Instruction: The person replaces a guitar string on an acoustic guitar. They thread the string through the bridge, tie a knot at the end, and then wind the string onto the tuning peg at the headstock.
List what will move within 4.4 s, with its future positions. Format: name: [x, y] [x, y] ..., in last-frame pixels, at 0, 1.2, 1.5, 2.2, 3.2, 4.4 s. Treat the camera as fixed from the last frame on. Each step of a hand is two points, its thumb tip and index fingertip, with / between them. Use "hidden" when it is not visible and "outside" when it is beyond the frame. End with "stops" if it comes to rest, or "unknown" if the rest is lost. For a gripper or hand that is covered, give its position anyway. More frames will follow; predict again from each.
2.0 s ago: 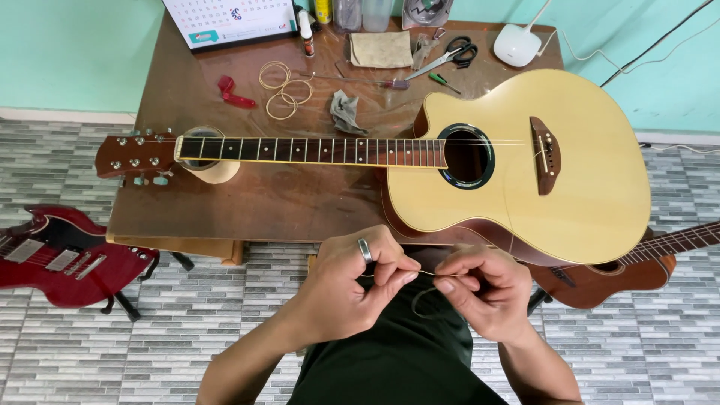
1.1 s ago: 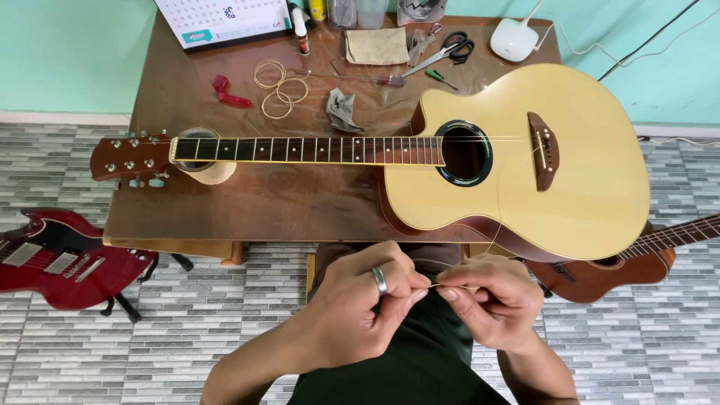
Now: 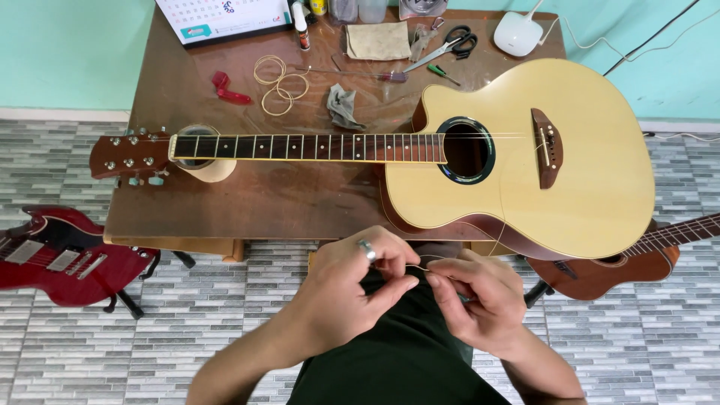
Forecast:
bronze guitar string: [423, 269] [413, 283] [376, 273] [191, 180] [368, 264] [368, 264]
small green screwdriver: [441, 74] [441, 74] [441, 74] [441, 74] [551, 29] [594, 100]
left hand: [413, 278]/[390, 280] [408, 274]/[408, 276] [365, 261]/[364, 266] [110, 253]/[113, 250] [427, 150]/[434, 142] [461, 161]/[456, 135]
right hand: [431, 278]/[433, 269] [422, 281]/[420, 283] [399, 276]/[396, 274] [492, 88]/[483, 87] [527, 52]/[530, 47] [576, 116]/[593, 96]

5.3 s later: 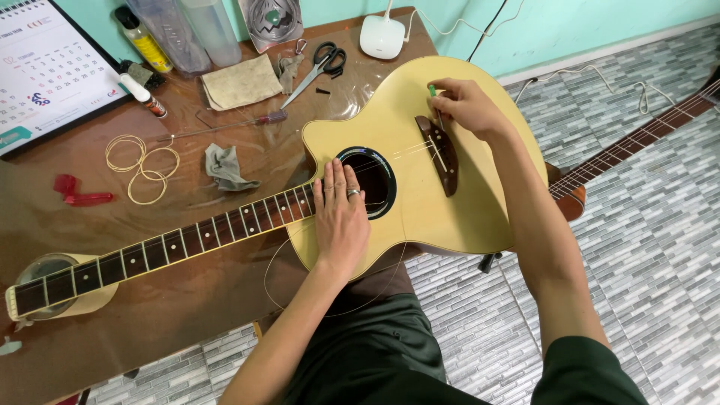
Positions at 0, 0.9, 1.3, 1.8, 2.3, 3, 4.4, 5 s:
bronze guitar string: [324, 315] [324, 315] [324, 315] [389, 297] [339, 370] [372, 342] [345, 286] [354, 305]
small green screwdriver: [434, 97] [413, 83] [323, 68] [349, 100] stops
left hand: [362, 195]/[348, 169] [363, 192]/[348, 167] [361, 190]/[347, 167] [314, 240]/[331, 239] [239, 332]/[275, 308] [312, 298]/[343, 287] [307, 355]/[333, 379] [317, 383]/[333, 369]
right hand: [435, 101]/[427, 87] [401, 94]/[409, 91] [329, 76]/[331, 74] [350, 94]/[356, 91] [454, 158]/[482, 164] [376, 322]/[367, 305] [329, 357]/[321, 350] [348, 334]/[345, 338]

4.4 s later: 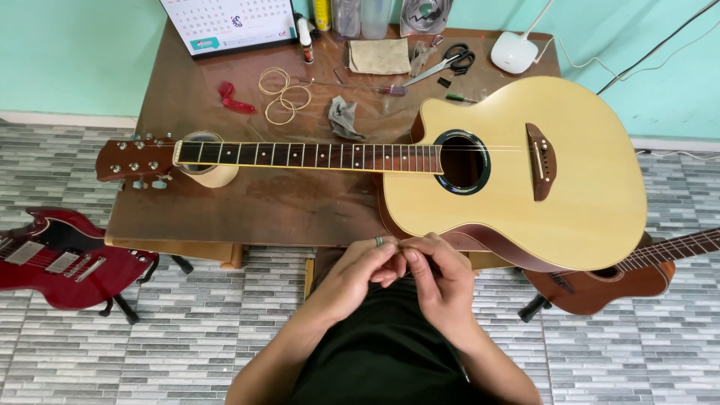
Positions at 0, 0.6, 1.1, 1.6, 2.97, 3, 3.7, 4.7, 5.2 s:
bronze guitar string: [402, 250] [402, 269] [405, 255] [406, 255] [402, 265] stops
left hand: [393, 242]/[402, 275] [395, 264]/[408, 263] [396, 235]/[408, 245] [385, 235]/[396, 249] [389, 240]/[399, 256] [387, 238]/[398, 254] [378, 230]/[392, 239] [384, 239]/[400, 241] [383, 238]/[396, 244]
right hand: [409, 252]/[401, 248] [424, 248]/[420, 251] [415, 241]/[416, 234] [429, 238]/[432, 228] [438, 232]/[427, 242] [440, 228]/[430, 239] [433, 247]/[445, 235] [412, 255]/[429, 251] [413, 251]/[413, 251]

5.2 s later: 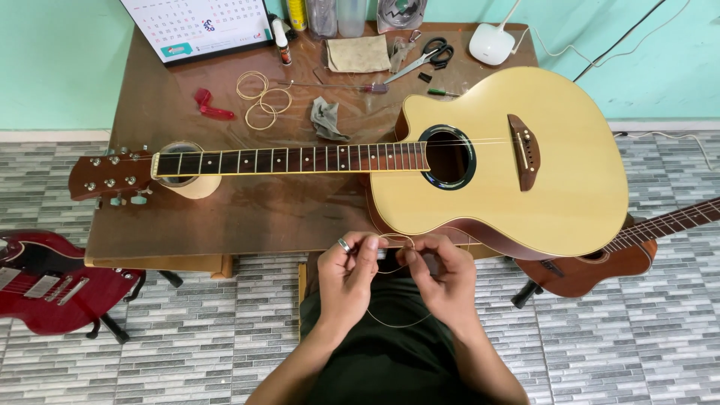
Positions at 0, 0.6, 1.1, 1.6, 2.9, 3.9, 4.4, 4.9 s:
bronze guitar string: [394, 261] [403, 250] [399, 258] [328, 211] [383, 242] [385, 251] [351, 216] [354, 217]
left hand: [373, 241]/[386, 245] [394, 236]/[401, 237] [384, 229]/[392, 233] [298, 195]/[301, 194] [376, 222]/[380, 222] [374, 229]/[379, 256] [326, 200]/[337, 215] [327, 211]/[345, 222]
right hand: [404, 252]/[403, 251] [417, 241]/[409, 233] [434, 255]/[426, 239] [382, 275]/[370, 275] [388, 219]/[384, 211] [390, 234]/[380, 231] [347, 277]/[335, 288] [409, 221]/[393, 216]

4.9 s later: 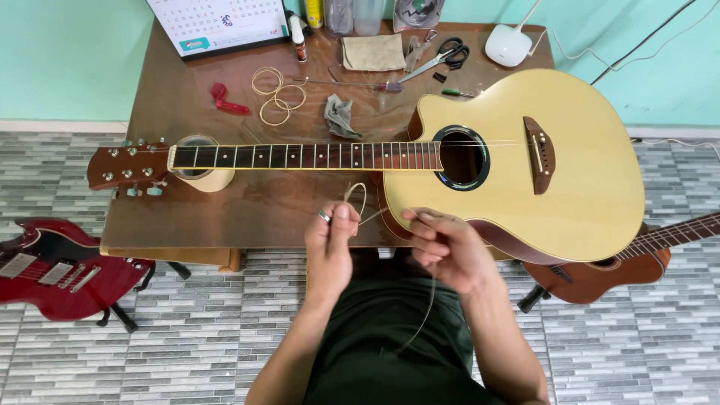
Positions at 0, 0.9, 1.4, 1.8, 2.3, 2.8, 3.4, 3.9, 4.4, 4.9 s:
bronze guitar string: [369, 214] [385, 227] [390, 236] [385, 242] [386, 243] [384, 207] [386, 216] [378, 209] [379, 213] [382, 215]
left hand: [343, 206]/[359, 218] [359, 212]/[364, 235] [371, 212]/[375, 240] [378, 220]/[380, 246] [378, 223]/[384, 242] [366, 199]/[382, 197] [360, 219]/[381, 214] [353, 210]/[373, 205] [356, 214]/[372, 207] [361, 211]/[377, 205]
right hand: [423, 219]/[407, 214] [389, 218]/[382, 214] [406, 209]/[400, 228] [387, 232]/[376, 224] [387, 228]/[379, 225] [417, 233]/[424, 233] [399, 233]/[397, 221] [406, 210]/[408, 191] [408, 207]/[399, 196] [400, 212]/[394, 204]

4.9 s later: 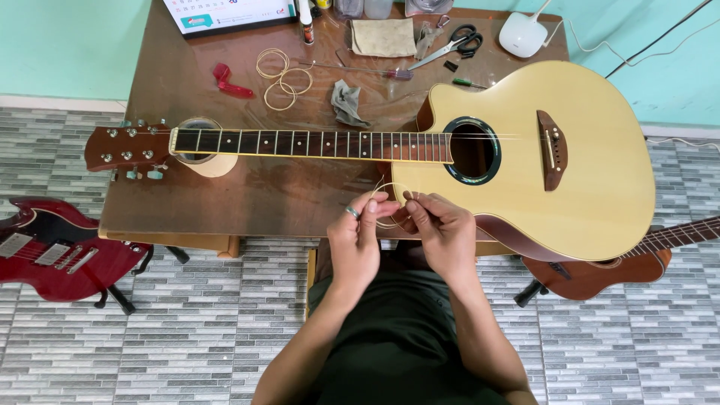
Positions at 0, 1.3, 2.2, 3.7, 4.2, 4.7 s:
bronze guitar string: [393, 206] [402, 220] [416, 226] [426, 269] [427, 261] [422, 276]
left hand: [372, 201]/[388, 196] [398, 219]/[389, 216] [389, 212]/[370, 203] [418, 247]/[414, 238] [417, 247]/[420, 235] [418, 248]/[422, 239]
right hand: [412, 203]/[405, 195] [432, 215]/[425, 210] [449, 222]/[442, 217] [422, 244]/[414, 244] [435, 243]/[429, 243] [430, 252]/[422, 252]

